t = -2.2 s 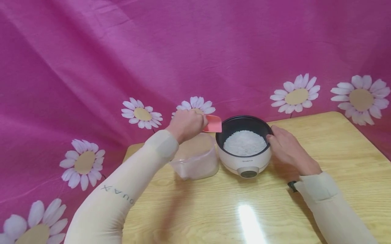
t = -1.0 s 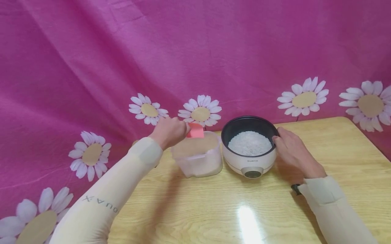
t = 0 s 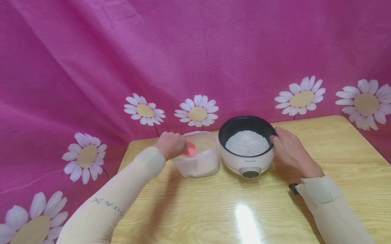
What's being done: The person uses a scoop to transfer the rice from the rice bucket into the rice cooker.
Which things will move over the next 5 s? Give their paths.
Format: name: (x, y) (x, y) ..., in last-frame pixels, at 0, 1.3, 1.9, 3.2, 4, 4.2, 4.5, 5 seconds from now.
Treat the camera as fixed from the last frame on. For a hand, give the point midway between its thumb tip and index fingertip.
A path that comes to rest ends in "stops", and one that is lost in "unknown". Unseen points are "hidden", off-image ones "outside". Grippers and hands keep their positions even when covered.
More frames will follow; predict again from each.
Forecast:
pink plastic scoop: (189, 148) (196, 154) (198, 154) (204, 149) (201, 145) (201, 144) (199, 142) (195, 139)
left hand: (184, 148) (193, 151) (194, 155) (199, 148) (195, 144) (193, 143) (191, 141) (186, 139)

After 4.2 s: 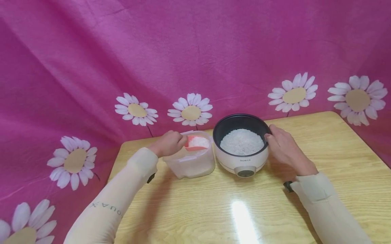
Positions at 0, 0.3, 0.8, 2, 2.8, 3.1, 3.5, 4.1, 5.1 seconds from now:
pink plastic scoop: (195, 144) (193, 142) (189, 139) (210, 130) (214, 131) (217, 131) (218, 130) (209, 129) (187, 137)
left hand: (187, 143) (184, 141) (179, 139) (199, 129) (205, 129) (208, 128) (209, 125) (201, 125) (180, 134)

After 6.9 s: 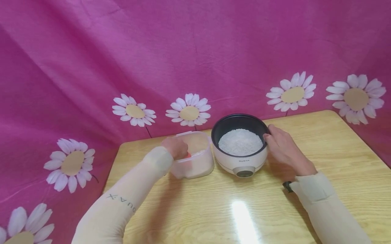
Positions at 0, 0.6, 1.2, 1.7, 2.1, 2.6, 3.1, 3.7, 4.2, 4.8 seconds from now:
pink plastic scoop: (188, 157) (192, 156) (196, 153) (198, 151) (198, 148) (197, 146) (195, 145) (191, 142) (188, 139) (199, 132)
left hand: (186, 153) (188, 156) (195, 154) (194, 150) (192, 146) (189, 144) (186, 144) (181, 143) (178, 139) (187, 133)

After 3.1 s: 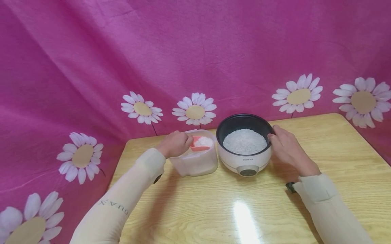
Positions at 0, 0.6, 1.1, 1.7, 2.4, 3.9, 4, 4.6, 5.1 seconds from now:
pink plastic scoop: (200, 143) (196, 140) (193, 137) (204, 131) (219, 131) (230, 135) (230, 135) (221, 130) (203, 128)
left hand: (191, 142) (187, 141) (184, 137) (193, 131) (208, 129) (220, 129) (219, 129) (210, 126) (191, 126)

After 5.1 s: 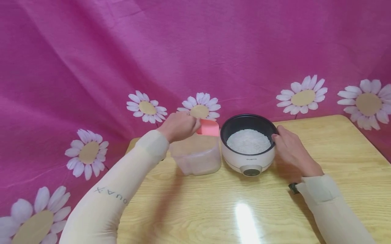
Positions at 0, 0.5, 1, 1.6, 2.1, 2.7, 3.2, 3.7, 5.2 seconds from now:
pink plastic scoop: (208, 127) (194, 135) (195, 145) (194, 152) (194, 159) (195, 162) (195, 162) (195, 162) (201, 161)
left hand: (196, 126) (184, 134) (188, 144) (193, 149) (195, 154) (196, 154) (197, 154) stops

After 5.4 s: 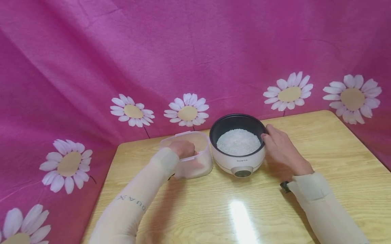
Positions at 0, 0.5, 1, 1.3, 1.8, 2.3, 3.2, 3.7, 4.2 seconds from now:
pink plastic scoop: (194, 162) (196, 155) (196, 149) (195, 147) (193, 144) (188, 140) (203, 129) (215, 128) (218, 127)
left hand: (193, 157) (194, 154) (191, 146) (189, 144) (184, 144) (179, 140) (193, 129) (206, 127) (210, 126)

